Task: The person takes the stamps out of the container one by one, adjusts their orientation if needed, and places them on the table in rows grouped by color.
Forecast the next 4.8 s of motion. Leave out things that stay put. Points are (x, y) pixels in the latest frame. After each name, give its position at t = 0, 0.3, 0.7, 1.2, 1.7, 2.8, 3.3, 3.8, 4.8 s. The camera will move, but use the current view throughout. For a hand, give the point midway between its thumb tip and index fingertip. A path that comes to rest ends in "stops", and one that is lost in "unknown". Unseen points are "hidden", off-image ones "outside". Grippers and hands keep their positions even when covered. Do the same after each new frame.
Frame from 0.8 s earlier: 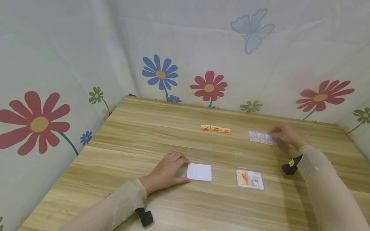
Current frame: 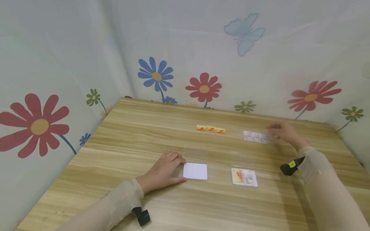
left hand: (182, 170) (183, 170) (184, 165) (195, 162) (205, 163) (221, 168) (226, 170) (228, 171) (229, 173)
right hand: (262, 129) (263, 125) (267, 123) (266, 129) (263, 138) (245, 154) (239, 161) (236, 166) (233, 171)

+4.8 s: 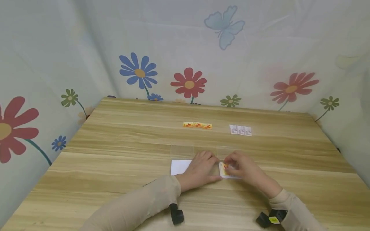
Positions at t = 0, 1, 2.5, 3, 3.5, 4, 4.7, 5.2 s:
yellow and red stamp: (225, 169) (226, 168) (229, 167) (230, 165) (231, 161) (234, 156) (234, 146) (231, 138)
right hand: (220, 165) (221, 165) (225, 161) (227, 159) (229, 156) (233, 152) (233, 143) (231, 135)

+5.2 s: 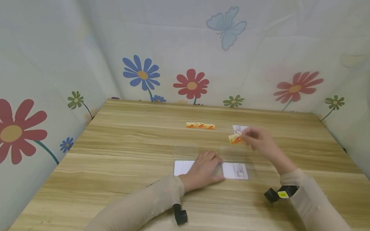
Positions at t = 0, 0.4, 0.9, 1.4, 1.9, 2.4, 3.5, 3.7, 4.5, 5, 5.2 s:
yellow and red stamp: (235, 139) (234, 133) (232, 127) (231, 122) (230, 121) (228, 120) (220, 123) (220, 124) stops
right hand: (235, 136) (234, 130) (232, 125) (231, 121) (230, 120) (227, 120) (220, 123) (220, 123) (220, 125) stops

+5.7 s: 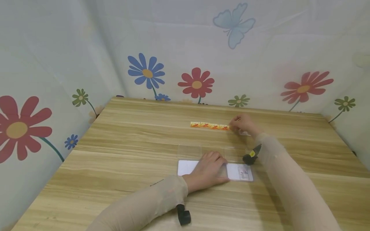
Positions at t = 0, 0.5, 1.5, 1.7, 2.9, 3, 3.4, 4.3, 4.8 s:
right hand: (226, 124) (231, 119) (248, 110) (249, 110) (251, 136) (251, 138) (249, 146) (243, 159) (241, 162)

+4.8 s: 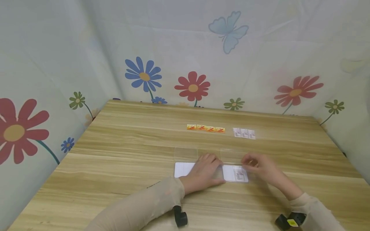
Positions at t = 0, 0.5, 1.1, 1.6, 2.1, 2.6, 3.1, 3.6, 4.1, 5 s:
pale pink stamp: (239, 174) (240, 173) (239, 173) (239, 173) (240, 173) (240, 172) (240, 171) (241, 168) (244, 160) (250, 144)
right hand: (237, 163) (236, 165) (235, 166) (236, 166) (238, 166) (239, 165) (240, 164) (240, 160) (243, 151) (249, 138)

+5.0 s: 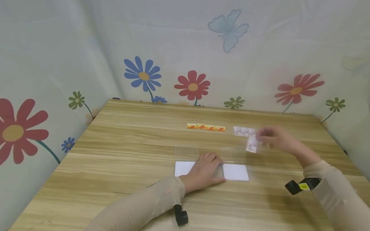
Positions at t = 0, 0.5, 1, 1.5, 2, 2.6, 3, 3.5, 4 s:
pale pink stamp: (252, 144) (254, 138) (254, 133) (256, 131) (259, 131) stops
right hand: (251, 137) (252, 131) (251, 127) (253, 125) (255, 126) stops

